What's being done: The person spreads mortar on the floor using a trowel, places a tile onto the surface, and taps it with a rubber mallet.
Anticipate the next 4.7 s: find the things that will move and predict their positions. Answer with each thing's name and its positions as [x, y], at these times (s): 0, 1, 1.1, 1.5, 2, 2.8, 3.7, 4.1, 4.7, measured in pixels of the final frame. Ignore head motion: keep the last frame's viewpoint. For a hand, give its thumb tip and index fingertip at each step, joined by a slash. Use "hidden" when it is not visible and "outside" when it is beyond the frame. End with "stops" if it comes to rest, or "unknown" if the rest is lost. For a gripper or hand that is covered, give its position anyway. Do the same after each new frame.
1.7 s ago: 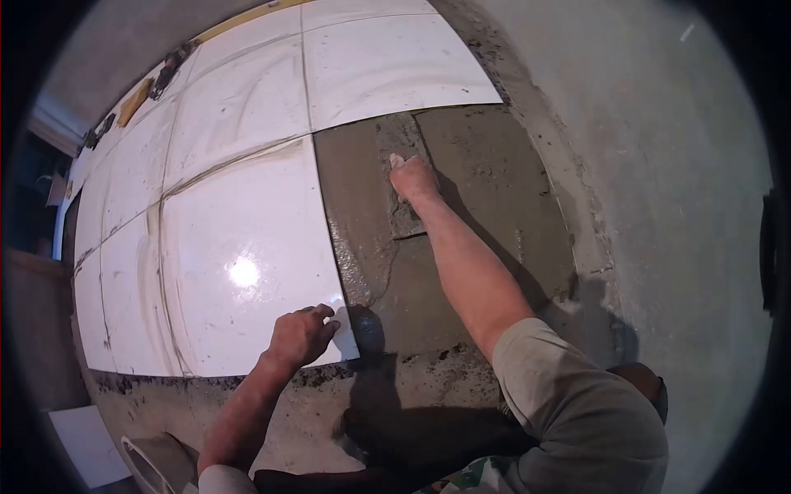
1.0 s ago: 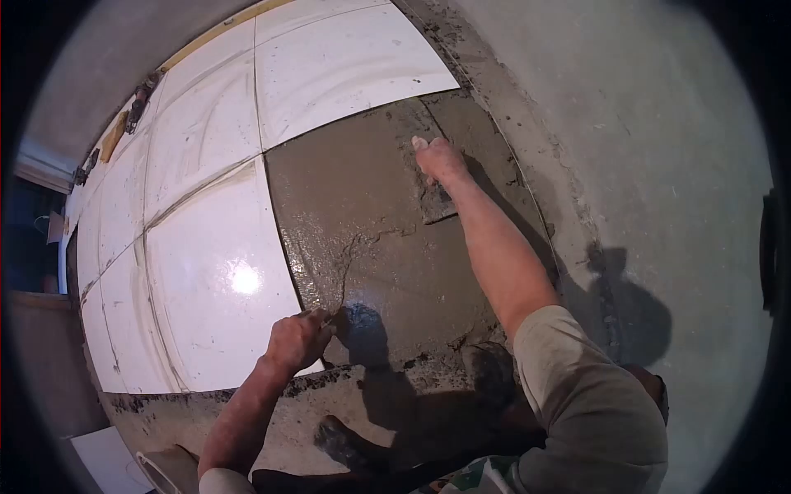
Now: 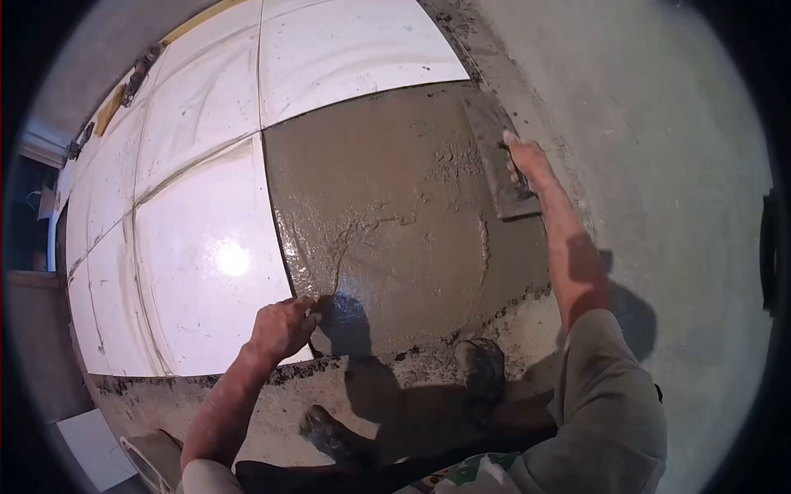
rectangular mortar trowel: [503, 158] [453, 139] [436, 145] [413, 273] [368, 166] [411, 327] [415, 280] [471, 234] [506, 161]
left hand: [318, 318]/[311, 304] [314, 325]/[307, 314] [315, 336]/[308, 326] [309, 336]/[301, 328] [295, 379]/[288, 371] [301, 354]/[291, 346] [328, 334]/[318, 322] [359, 300]/[347, 286] [326, 328]/[315, 317]
right hand: [504, 134]/[510, 153] [463, 129]/[463, 117] [450, 134]/[449, 123] [433, 269]/[427, 254] [379, 155]/[376, 145] [424, 328]/[416, 312] [406, 312]/[419, 287] [467, 260]/[486, 248] [525, 188]/[537, 172]

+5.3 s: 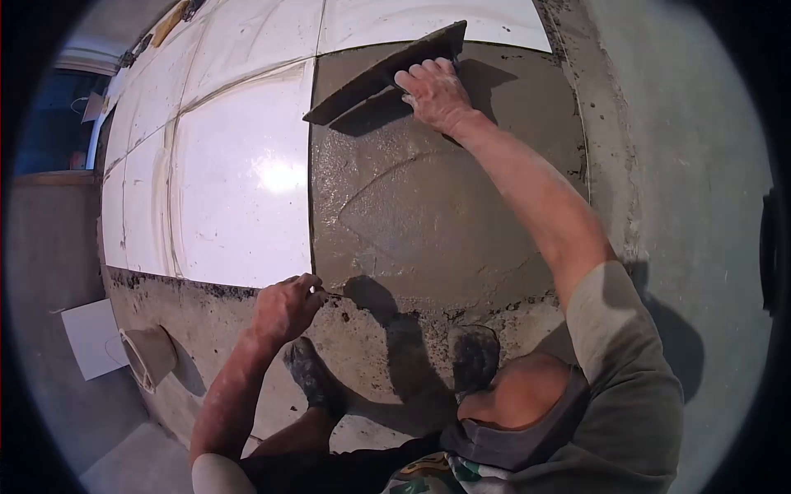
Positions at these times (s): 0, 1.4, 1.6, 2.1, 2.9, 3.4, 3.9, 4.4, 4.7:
rectangular mortar trowel: [388, 74] [423, 86] [437, 128] [509, 200] [585, 248] [525, 309] [599, 284] [569, 319] [582, 276]
left hand: [321, 296]/[315, 285] [331, 288]/[324, 274] [337, 286]/[331, 272] [375, 263]/[367, 247] [364, 272]/[358, 255] [373, 272]/[370, 256] stops
right hand: [406, 99]/[404, 86] [442, 105]/[441, 90] [463, 153]/[459, 136] [529, 227]/[527, 214] [578, 271]/[585, 264] [516, 330]/[536, 318] [602, 282]/[600, 297] [561, 337]/[571, 337] [584, 273]/[585, 286]

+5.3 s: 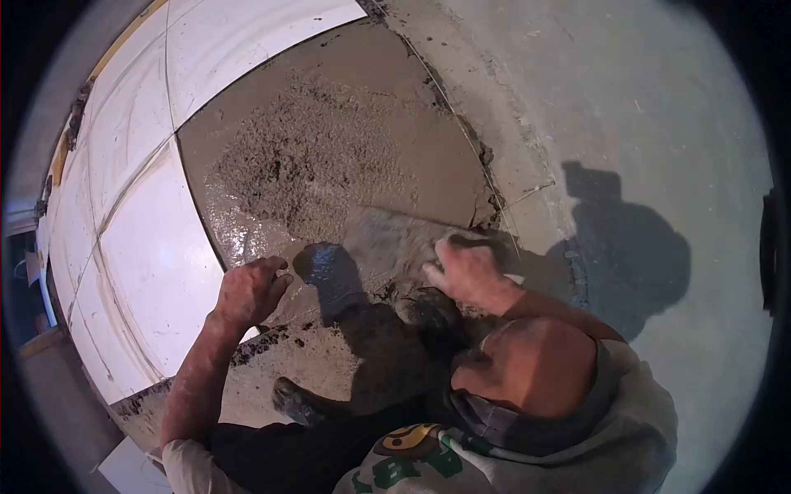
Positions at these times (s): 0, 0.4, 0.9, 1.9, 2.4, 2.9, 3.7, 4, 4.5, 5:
rectangular mortar trowel: [423, 253] [498, 189] [342, 222] [375, 104] [286, 153] [373, 264] [495, 76] [489, 98] [500, 107] [511, 224]
left hand: [286, 279]/[281, 266] [280, 285]/[274, 272] [265, 300]/[258, 289] [248, 312]/[242, 302] [246, 349]/[240, 342] [245, 335]/[238, 324] [240, 295]/[233, 282] [240, 298]/[233, 287] [242, 283]/[237, 270] [233, 298]/[229, 285]
right hand: [428, 272]/[444, 255] [492, 187]/[508, 190] [351, 237]/[376, 231] [363, 87]/[387, 79] [266, 141]/[291, 133] [382, 271]/[396, 250] [466, 101]/[484, 94] [464, 116]/[482, 110] [475, 119]/[491, 113] [516, 258]/[534, 233]

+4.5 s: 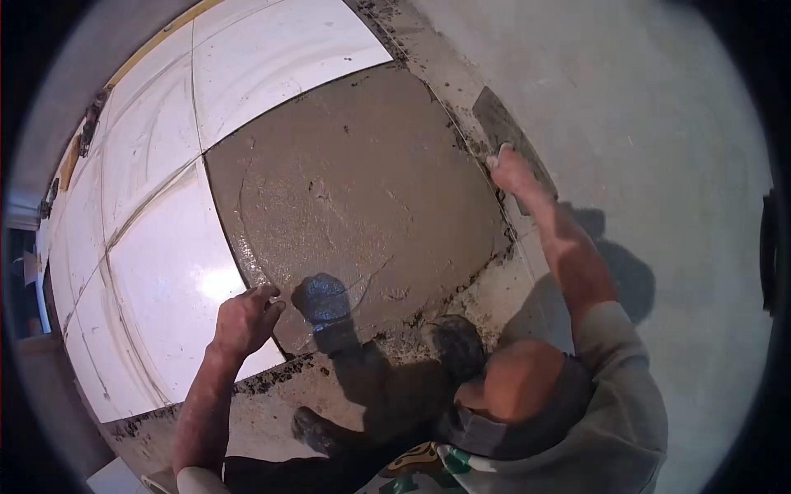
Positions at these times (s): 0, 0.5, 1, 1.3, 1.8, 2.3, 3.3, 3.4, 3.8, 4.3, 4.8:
rectangular mortar trowel: [513, 148] [531, 246] hidden hidden hidden hidden hidden hidden hidden hidden hidden
left hand: [280, 306]/[274, 293] [269, 321]/[264, 308] [265, 322]/[259, 306] [247, 334]/[242, 343] [217, 451]/[235, 440] unknown
right hand: [492, 160]/[504, 154] [534, 280]/[547, 258] [460, 392]/[495, 386] [434, 289]/[436, 268] [177, 480]/[170, 431] unknown

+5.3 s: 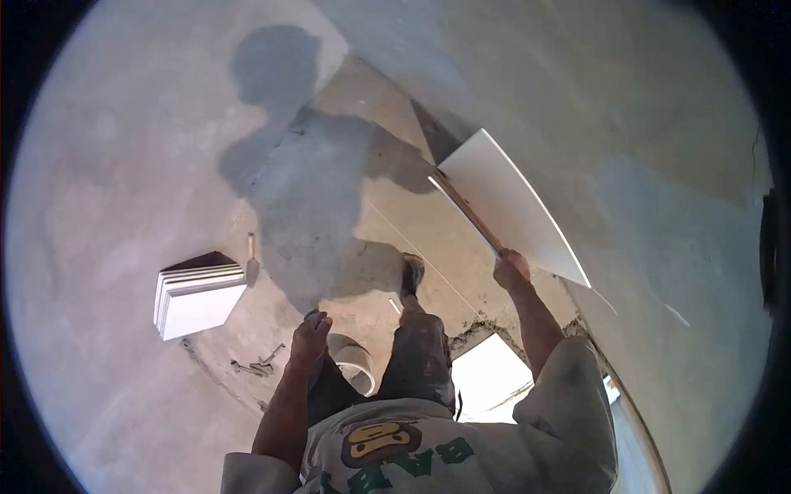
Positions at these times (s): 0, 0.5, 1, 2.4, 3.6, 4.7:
large white square tile: [482, 231] [493, 237] [432, 236] [246, 427] [350, 470] [333, 478]
left hand: [327, 322]/[325, 316] [308, 351]/[307, 343] [291, 396]/[299, 395] [290, 491]/[293, 471] [444, 493]/[429, 473] outside/[416, 489]
right hand: [495, 259]/[498, 255] [488, 251]/[491, 255] [437, 304]/[447, 290] [187, 442]/[192, 429] outside/[270, 493] outside/[252, 491]

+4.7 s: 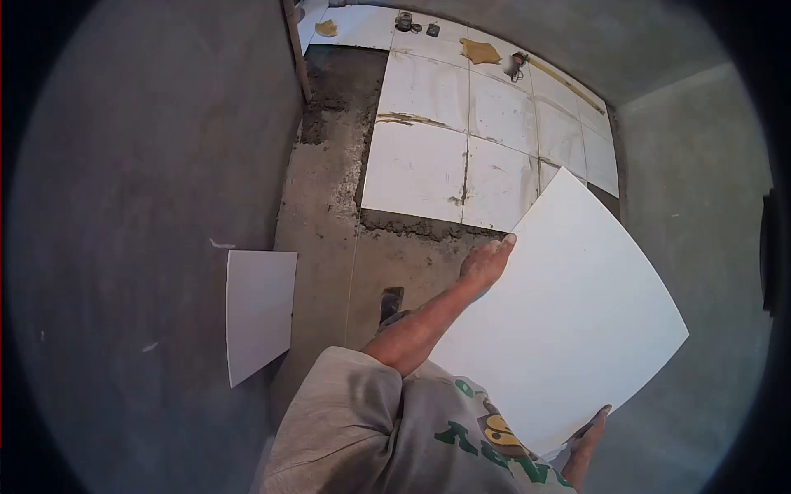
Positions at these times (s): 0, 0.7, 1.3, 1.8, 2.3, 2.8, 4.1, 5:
large white square tile: [560, 314] [573, 329] [597, 371] [602, 407] [631, 362] [658, 320] [631, 301] [634, 288]
left hand: [511, 236]/[502, 255] [552, 251]/[535, 265] [607, 317]/[586, 317] [632, 365]/[617, 358] [653, 318]/[638, 316] [671, 279]/[657, 276] [629, 284]/[622, 288] [631, 279]/[625, 286]
right hand: [610, 408]/[598, 400] [600, 422]/[588, 415] [590, 432]/[579, 426] [570, 467]/[563, 461] [611, 423]/[604, 420] [647, 377]/[641, 376] [636, 321]/[634, 322] [643, 303]/[640, 305]

